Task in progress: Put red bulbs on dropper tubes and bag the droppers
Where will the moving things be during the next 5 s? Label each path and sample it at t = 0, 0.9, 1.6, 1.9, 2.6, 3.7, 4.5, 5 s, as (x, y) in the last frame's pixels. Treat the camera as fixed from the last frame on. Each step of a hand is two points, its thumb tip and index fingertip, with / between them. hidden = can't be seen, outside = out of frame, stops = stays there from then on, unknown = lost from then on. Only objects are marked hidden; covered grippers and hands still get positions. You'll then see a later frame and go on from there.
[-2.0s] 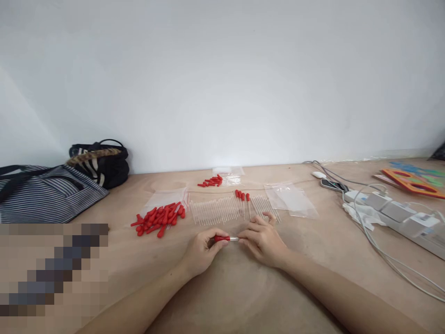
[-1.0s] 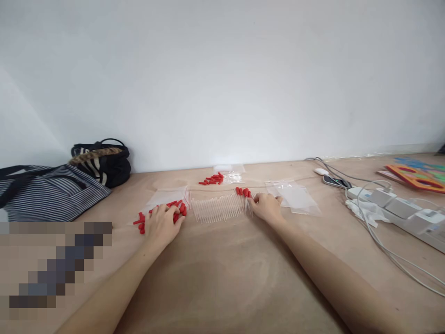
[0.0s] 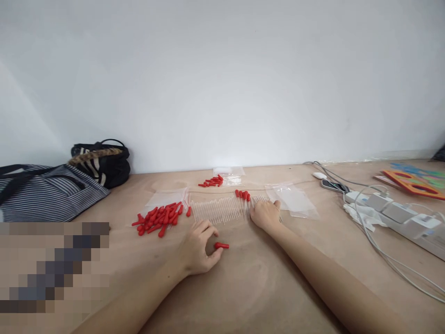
red rubber bulb: (221, 246) (219, 240) (219, 233) (219, 232) (220, 238) (220, 239) (250, 195) (249, 195)
clear glass dropper tube: hidden (242, 236) (241, 231) (238, 234) (237, 239) (238, 236) (253, 205) (249, 207)
red rubber bulb: (189, 212) (189, 212) (189, 212) (189, 212) (189, 212) (189, 212) (188, 211) (203, 218)
left hand: (219, 247)/(219, 241) (222, 242)/(223, 243) (223, 236)/(224, 231) (223, 235)/(225, 231) (225, 239)/(227, 237) (226, 240)/(227, 235) (189, 212)/(184, 212) (202, 219)/(200, 220)
right hand: (254, 207)/(257, 214) (253, 237)/(255, 238) (248, 231)/(247, 234) (244, 234)/(241, 238) (243, 242)/(236, 244) (243, 233)/(240, 236) (254, 202)/(257, 210) (261, 207)/(262, 210)

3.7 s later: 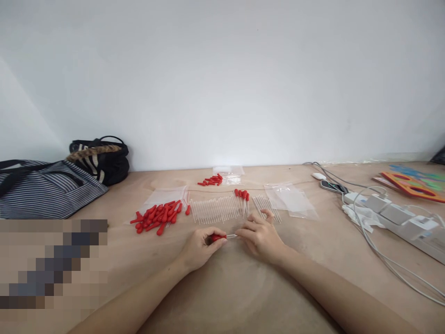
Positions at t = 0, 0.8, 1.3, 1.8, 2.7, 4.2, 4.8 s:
red rubber bulb: (219, 238) (249, 194) stops
clear glass dropper tube: (236, 236) (252, 205) (248, 207) stops
red rubber bulb: (188, 210) (187, 210) (202, 217) (220, 238) (218, 236) (218, 237) (219, 240)
clear glass dropper tube: hidden hidden hidden hidden (241, 230) (236, 238) (237, 239)
left hand: (224, 239)/(225, 234) (188, 211)/(183, 211) (200, 218)/(199, 218) (220, 240)/(220, 239) (221, 237)/(222, 239) (225, 240)/(226, 237) (226, 242)/(227, 239)
right hand: (242, 233)/(239, 235) (254, 202)/(256, 210) (260, 206)/(261, 210) (259, 207)/(259, 209) (245, 233)/(248, 232) (241, 239)/(240, 244) (238, 238)/(236, 241)

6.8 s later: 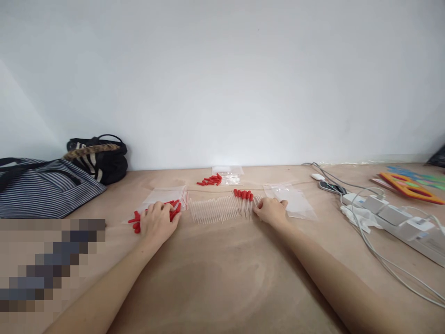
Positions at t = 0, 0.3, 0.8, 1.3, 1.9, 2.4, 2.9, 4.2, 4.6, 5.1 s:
red rubber bulb: hidden hidden (196, 221) (216, 241) (217, 236) (217, 234) (216, 237) (223, 229) (256, 198) (253, 196)
clear glass dropper tube: hidden hidden (258, 210) (237, 241) (237, 234) (235, 237) (234, 239) (240, 232) (262, 207) (254, 209)
left hand: (178, 212)/(172, 212) (175, 212)/(171, 213) (200, 221)/(200, 222) (217, 243)/(221, 241) (221, 239)/(222, 239) (221, 237)/(223, 236) (222, 240)/(225, 235) (218, 237)/(219, 222) (177, 215)/(172, 214) (177, 213)/(174, 217)
right hand: (258, 208)/(260, 213) (260, 208)/(259, 210) (261, 212)/(261, 216) (245, 241)/(247, 240) (243, 234)/(242, 237) (240, 238)/(236, 242) (240, 242)/(233, 244) (248, 230)/(246, 234) (264, 207)/(265, 216) (266, 204)/(267, 208)

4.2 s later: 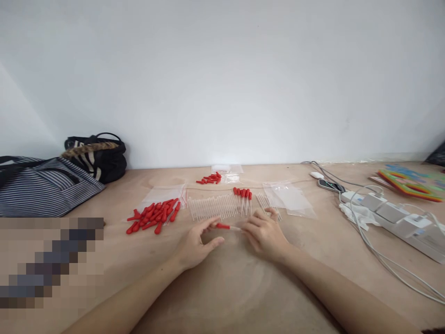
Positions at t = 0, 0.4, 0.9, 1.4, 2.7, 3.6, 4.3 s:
red rubber bulb: (222, 226) (255, 196) stops
clear glass dropper tube: (238, 229) (261, 204) (253, 206) stops
left hand: (217, 235)/(218, 219) (177, 213)/(171, 212) (176, 211)/(173, 215) (216, 237)/(217, 239) (219, 233)/(221, 233) (222, 237)/(223, 236) (222, 241)/(226, 237)
right hand: (247, 228)/(245, 231) (263, 205)/(264, 214) (265, 202)/(266, 206) (258, 199)/(261, 204) (241, 229)/(244, 232) (239, 237)/(237, 242) (244, 235)/(239, 242)

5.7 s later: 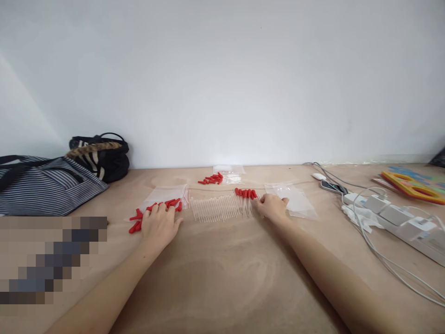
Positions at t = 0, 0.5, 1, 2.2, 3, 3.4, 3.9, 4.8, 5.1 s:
red rubber bulb: hidden hidden (182, 209) (219, 234) (219, 237) (220, 240) (219, 242) (251, 191) (252, 191)
clear glass dropper tube: hidden hidden (257, 206) (238, 234) (236, 239) (238, 239) (237, 241) (258, 200) hidden
left hand: (179, 217)/(172, 215) (176, 214)/(170, 213) (179, 211)/(177, 212) (223, 236)/(225, 237) (224, 238)/(225, 237) (225, 242)/(226, 241) (227, 244)/(227, 243) (178, 216)/(174, 213) (177, 216)/(173, 219)
right hand: (260, 199)/(262, 208) (264, 204)/(266, 209) (260, 210)/(262, 216) (245, 234)/(245, 238) (244, 241)/(237, 244) (246, 239)/(238, 244) (243, 240)/(234, 243) (259, 197)/(258, 205) (255, 198)/(258, 203)

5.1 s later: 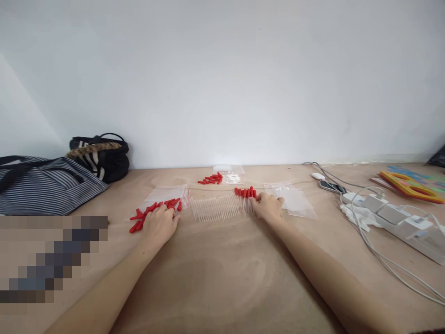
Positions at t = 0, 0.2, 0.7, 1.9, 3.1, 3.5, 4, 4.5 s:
red rubber bulb: hidden hidden (172, 209) (220, 234) (219, 239) (218, 241) (216, 240) (255, 193)
clear glass dropper tube: hidden hidden hidden (238, 233) (236, 238) (234, 240) (233, 239) (263, 203)
left hand: (177, 215)/(173, 219) (177, 213)/(172, 213) (169, 212)/(170, 207) (224, 236)/(225, 236) (226, 242)/(226, 239) (227, 243)/(227, 240) (226, 242)/(225, 241) (187, 217)/(184, 213)
right hand: (255, 198)/(257, 203) (263, 198)/(264, 203) (266, 202)/(266, 206) (243, 232)/(244, 237) (239, 239)/(236, 243) (237, 239)/(233, 243) (234, 238)/(231, 241) (265, 207)/(263, 214)

